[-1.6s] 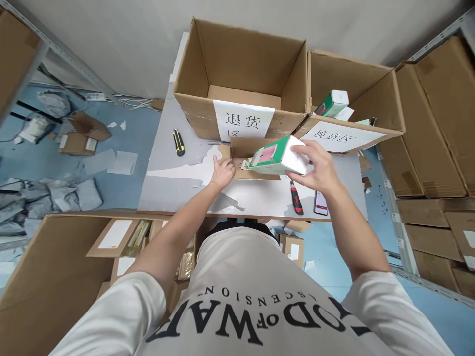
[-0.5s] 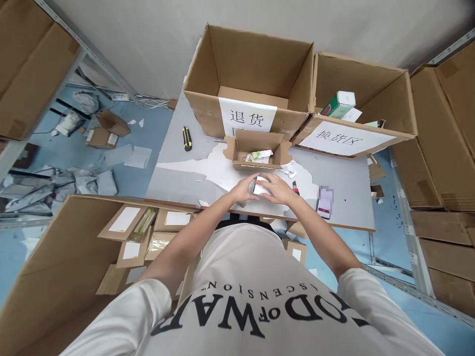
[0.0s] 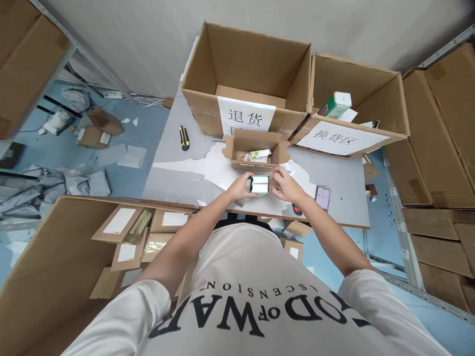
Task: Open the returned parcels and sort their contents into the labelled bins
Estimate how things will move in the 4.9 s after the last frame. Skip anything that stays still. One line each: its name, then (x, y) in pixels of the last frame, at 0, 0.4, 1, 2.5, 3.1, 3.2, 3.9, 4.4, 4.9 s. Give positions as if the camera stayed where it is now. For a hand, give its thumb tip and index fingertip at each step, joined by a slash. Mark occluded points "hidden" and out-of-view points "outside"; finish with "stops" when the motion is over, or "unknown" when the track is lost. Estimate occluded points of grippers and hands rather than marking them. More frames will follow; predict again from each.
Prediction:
green and white product carton: (260, 185) (261, 187) (262, 194) (262, 186) (269, 187) (271, 187) (284, 187) stops
light green bottle: hidden hidden (261, 190) (294, 172) (278, 158) (276, 159) (277, 166) (278, 161) (282, 159)
left hand: (258, 198)/(256, 177) (259, 200)/(257, 175) (258, 204)/(263, 180) (262, 201)/(258, 173) (277, 192)/(270, 167) (274, 192)/(268, 167) (264, 192)/(263, 175) (263, 184)/(263, 179) (272, 189)/(259, 175)
right hand: (271, 191)/(267, 182) (272, 193)/(264, 191) (266, 192)/(261, 179) (317, 188)/(320, 165) (268, 187)/(267, 179) (272, 186)/(271, 177) (287, 140)/(291, 135) (299, 135)/(293, 129) (297, 128)/(297, 129)

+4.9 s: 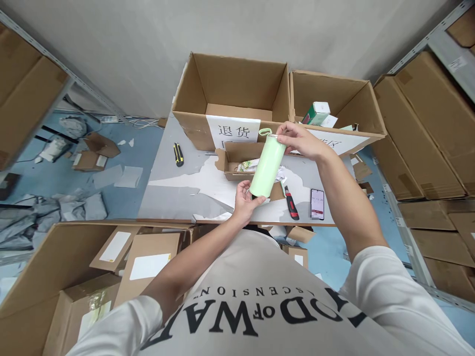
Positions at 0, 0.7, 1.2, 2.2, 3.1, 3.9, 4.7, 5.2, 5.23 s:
green and white product carton: (273, 193) (273, 193) (273, 193) (253, 196) (255, 197) stops
light green bottle: (268, 167) (267, 168) (270, 171) (280, 166) (263, 191) (256, 195) (255, 195) hidden hidden
left hand: (262, 196)/(250, 184) (259, 199)/(253, 189) (266, 205)/(252, 189) (261, 209)/(247, 185) (260, 211)/(251, 183) (258, 212)/(252, 186) stops
right hand: (276, 138)/(278, 138) (289, 142)/(281, 139) (279, 148)/(283, 141) (298, 151)/(300, 141) (273, 199)/(271, 186) (259, 202)/(258, 191) (261, 202)/(257, 192) (280, 191)/(281, 179) (284, 190)/(281, 180)

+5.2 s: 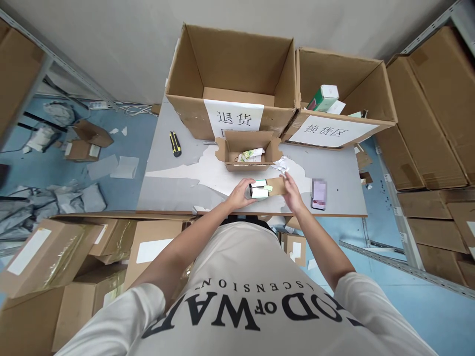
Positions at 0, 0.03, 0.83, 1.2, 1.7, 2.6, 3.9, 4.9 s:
small brown taped shipping box: (249, 150) (249, 150) (249, 150) (249, 150) (249, 150) (249, 147) (249, 147) (255, 175)
green and white product carton: (259, 190) (259, 190) (254, 190) (253, 190) (255, 190) (395, 84) (316, 97) (311, 96)
left hand: (257, 201)/(256, 183) (257, 201)/(256, 183) (256, 200)/(254, 177) (257, 200)/(252, 176) (258, 203)/(250, 171) (248, 177)/(242, 157) (246, 175)/(241, 160) (233, 183)/(229, 177)
right hand: (284, 183)/(285, 170) (288, 182)/(285, 171) (249, 194)/(253, 178) (247, 196)/(251, 177) (253, 204)/(248, 185) (418, 64)/(456, 22) (304, 82)/(319, 69) (276, 184)/(276, 184)

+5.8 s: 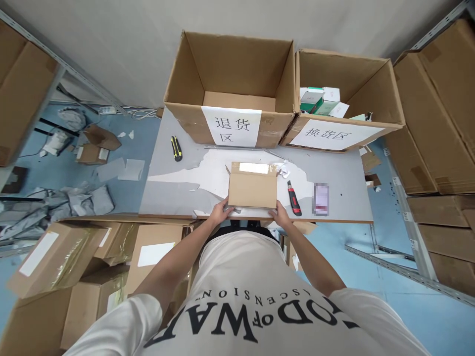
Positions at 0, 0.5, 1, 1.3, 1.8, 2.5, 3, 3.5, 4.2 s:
red and black utility knife: (294, 199) (294, 199) (294, 199) (293, 195) (286, 176) (246, 179) (244, 172) (286, 169) (306, 178)
left hand: (233, 209)/(232, 200) (233, 187)/(225, 182) (236, 195)/(225, 190) (237, 193)/(225, 189) (237, 193)/(225, 189) (242, 182)/(231, 181) stops
right hand: (270, 212)/(272, 199) (279, 191)/(279, 194) (274, 198)/(276, 200) (287, 200)/(294, 196) (287, 189)/(286, 173) (256, 182)/(246, 175) (257, 174)/(244, 172) (295, 172)/(282, 171) (314, 182)/(303, 174)

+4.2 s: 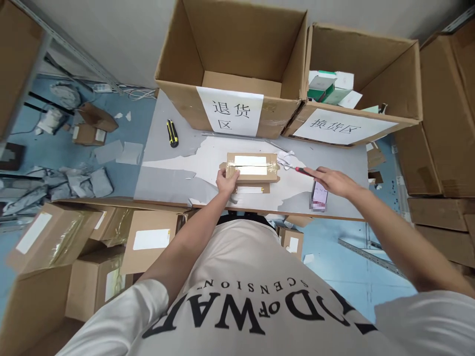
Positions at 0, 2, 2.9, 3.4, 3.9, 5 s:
small brown taped shipping box: (252, 169) (249, 161) (329, 273) (324, 243) stops
red and black utility knife: (305, 172) (293, 187) stops
white and green printed wrapper: hidden hidden (252, 184) (252, 184) (256, 180) (297, 238)
left hand: (238, 171)/(227, 170) (232, 180)/(224, 169) (308, 260)/(305, 248) (292, 258)/(295, 237) (249, 184)/(251, 178) (303, 259)/(306, 252)
right hand: (313, 177)/(303, 167) (266, 181)/(268, 171) (326, 290)/(323, 289) (319, 274)/(327, 276) (281, 168)/(284, 160) unknown

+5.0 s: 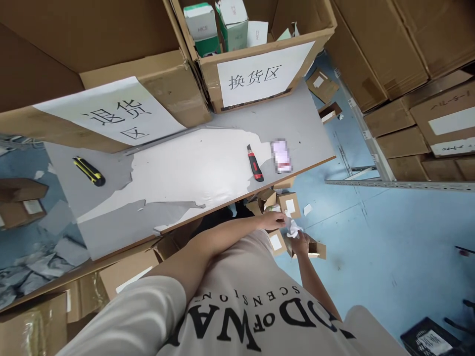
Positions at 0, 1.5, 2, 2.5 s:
brown parcel with white label: (130, 275) (130, 275) (138, 289) (152, 267)
left hand: (286, 227)/(288, 218) (144, 251)/(111, 260) (136, 321)/(126, 342) (147, 303)/(148, 312)

